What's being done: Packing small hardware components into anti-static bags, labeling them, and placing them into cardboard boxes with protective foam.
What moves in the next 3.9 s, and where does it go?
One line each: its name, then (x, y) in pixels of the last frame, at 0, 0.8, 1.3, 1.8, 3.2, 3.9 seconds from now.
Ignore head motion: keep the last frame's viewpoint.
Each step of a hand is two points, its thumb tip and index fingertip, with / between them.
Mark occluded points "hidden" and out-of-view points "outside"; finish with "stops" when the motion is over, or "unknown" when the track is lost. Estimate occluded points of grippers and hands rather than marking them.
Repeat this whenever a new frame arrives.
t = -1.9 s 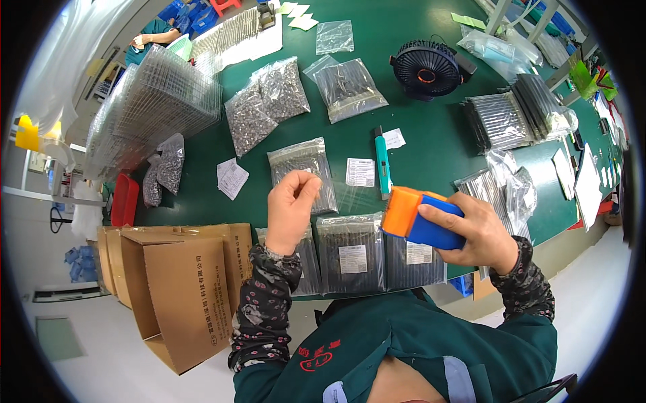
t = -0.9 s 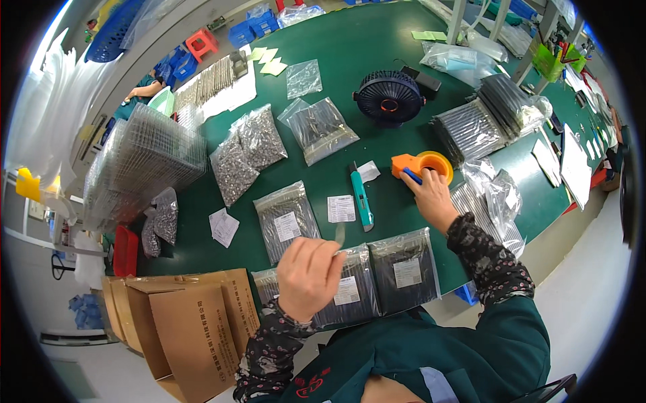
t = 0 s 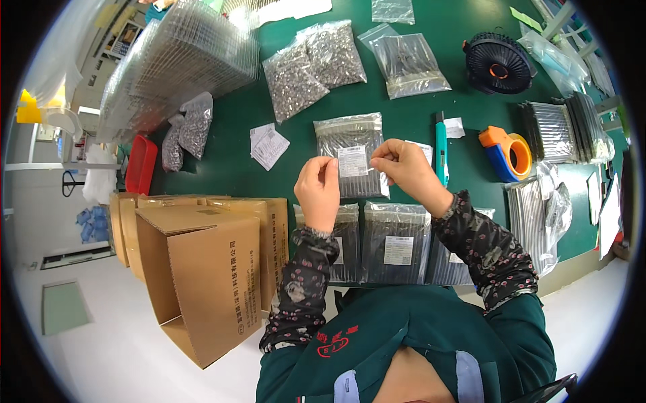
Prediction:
labeled bag of dark rods: (351, 154) (352, 156) (353, 157) (354, 159) (362, 163) (381, 159)
left hand: (332, 162)/(330, 165) (339, 164)/(334, 164) (342, 166)/(336, 164) (340, 165)/(315, 162) (354, 181)/(342, 189) (370, 179)/(360, 173)
right hand: (373, 164)/(375, 160) (367, 164)/(373, 153) (368, 163)/(374, 152) (379, 162)/(391, 150) (342, 124)/(362, 118) (360, 115)/(381, 123)

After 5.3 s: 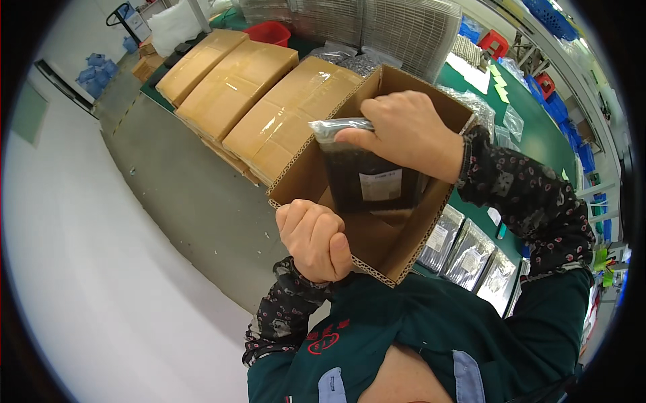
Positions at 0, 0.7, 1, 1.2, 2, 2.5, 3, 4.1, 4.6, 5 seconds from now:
labeled bag of dark rods: (369, 169) (378, 207) (368, 204) (368, 204) (368, 204) (368, 204) (368, 204) hidden hidden hidden
labeled bag of dark rods: (440, 238) (440, 238) (440, 238) (440, 238) (400, 260) (425, 265) (482, 214) (360, 211) (306, 192) (306, 192)
labeled bag of dark rods: (469, 256) (469, 256) (469, 256) (469, 256) (469, 256) (469, 256) (469, 256) (469, 256) (469, 256) (444, 273)
open cardboard box: (368, 181) (390, 194) (378, 182) (381, 185) (387, 184) stops
left hand: (346, 229)/(336, 231) (385, 263)/(369, 261) (359, 260)/(347, 253) (334, 272)/(324, 253) (382, 270)/(379, 263) (424, 271)/(415, 257) (487, 242)/(479, 207) (225, 283)/(197, 247) (361, 296)/(363, 292) (424, 290)/(422, 286)
right hand: (342, 137)/(382, 124) (384, 168)/(408, 181) (385, 155)/(402, 144) (478, 122)/(477, 122) (415, 242)/(426, 233) (443, 241)/(442, 251) (524, 165)/(503, 154) (378, 180)/(388, 161) (478, 222)/(484, 220) (448, 257)/(460, 252)

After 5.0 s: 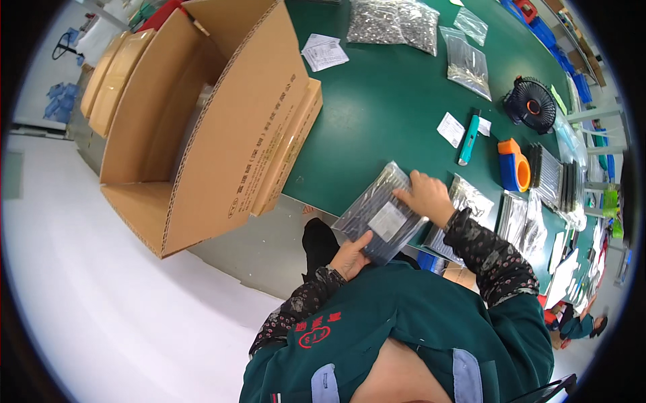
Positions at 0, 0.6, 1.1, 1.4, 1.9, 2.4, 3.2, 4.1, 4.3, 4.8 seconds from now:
labeled bag of dark rods: (383, 215) (387, 219) (123, 137) (216, 124) (200, 124) stops
labeled bag of dark rods: (466, 207) (466, 207) (466, 207) (466, 207) (466, 207) (466, 207) (466, 207) (426, 245) (415, 242) (347, 234)
open cardboard box: (202, 131) (202, 131) (202, 131) (202, 131) (197, 140) (248, 118) (213, 102) stops
left hand: (367, 236)/(372, 230) (371, 231)/(379, 205) (133, 169)/(160, 132) (85, 217)/(90, 154) (205, 214)/(201, 191) (221, 191)/(225, 176) (327, 210)/(320, 205) (409, 263)/(411, 256) (401, 256)/(402, 240) (330, 247)/(342, 194)
right hand: (395, 193)/(415, 185) (437, 150)/(420, 156) (200, 36)/(231, 38) (222, 91)/(257, 72) (222, 3)/outside outside/(344, 3) (473, 107)/(466, 106) (444, 225)/(456, 225) (435, 221)/(445, 227) (428, 96)/(402, 96)

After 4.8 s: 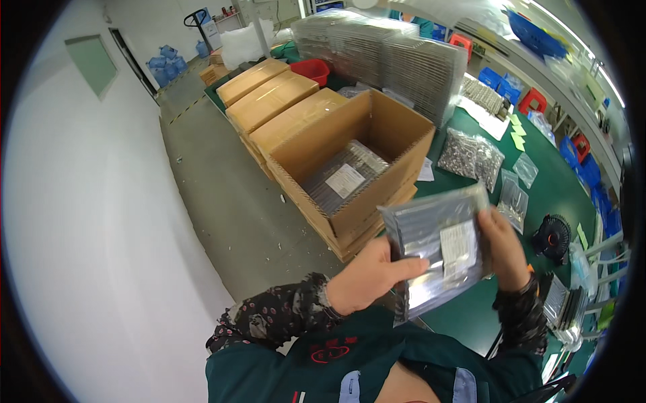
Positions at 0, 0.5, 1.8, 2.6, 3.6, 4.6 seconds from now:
labeled bag of dark rods: (440, 252) (347, 166) (367, 151) hidden hidden hidden
white foam sheet: hidden hidden hidden (449, 333) (430, 273) (429, 402)
left hand: (424, 263)/(432, 244) (315, 163)/(339, 160) (316, 201)/(322, 185) (377, 346)/(383, 346) (415, 272)/(409, 271) (433, 377)/(444, 367)
right hand: (481, 211)/(466, 210) (356, 131)/(380, 138) (376, 319)/(377, 322) (348, 386)/(351, 388) (381, 374)/(387, 377) outside

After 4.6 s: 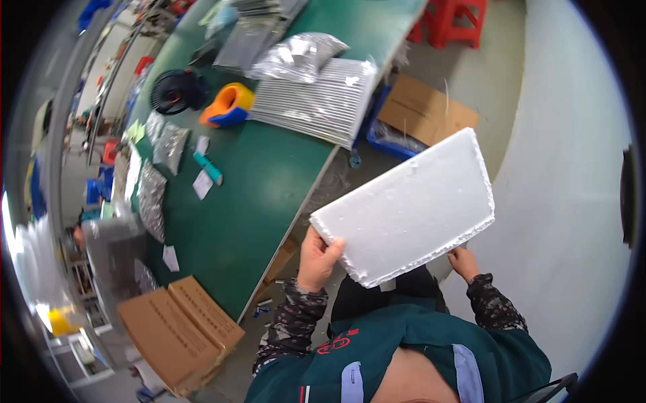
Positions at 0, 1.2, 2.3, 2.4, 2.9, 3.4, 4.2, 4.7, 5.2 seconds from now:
white foam sheet: (406, 210) (253, 242) (256, 222) stops
teal utility knife: (208, 167) (211, 153) (217, 249) (218, 249) (219, 250) (219, 251) (232, 261) (258, 268) (218, 241)
left hand: (340, 241)/(333, 216) (244, 281)/(237, 279) (237, 254)/(215, 253) (236, 253)/(216, 252) (233, 254)/(218, 251) (224, 249)/(221, 251) stops
right hand: (449, 254)/(451, 252) (222, 162)/(218, 141) (244, 247)/(220, 237) (245, 247)/(220, 238) (249, 248)/(221, 241) (250, 252)/(222, 242) (272, 264)/(237, 252) (300, 271)/(265, 260) (251, 239)/(221, 234)

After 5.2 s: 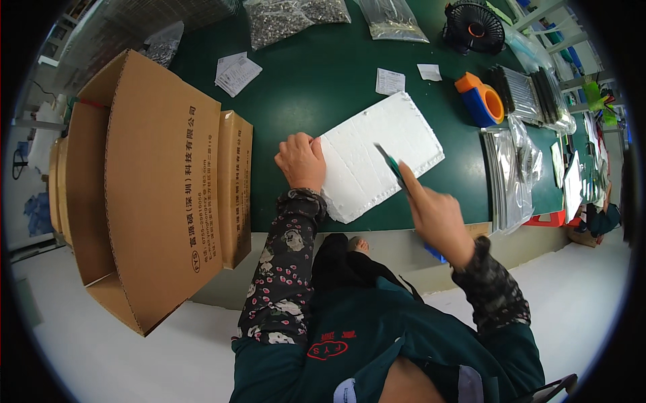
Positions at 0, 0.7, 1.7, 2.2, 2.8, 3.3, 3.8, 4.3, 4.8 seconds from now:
white foam sheet: (375, 160) (374, 159) (372, 158) (379, 191) (411, 226) (429, 215) (437, 215) (463, 183) (441, 197)
narrow white foam strip: hidden hidden hidden hidden hidden hidden hidden (346, 188) (356, 172)
teal utility knife: (393, 166) (370, 135) (477, 170) (491, 158) stops
right hand: (416, 202)/(403, 166) (393, 167)/(378, 132) (467, 207)/(478, 178) (405, 170)/(417, 129) (390, 182)/(409, 180) (415, 176)/(428, 175) (423, 178)/(433, 177) (434, 123)/(441, 135) (406, 131)/(413, 142)

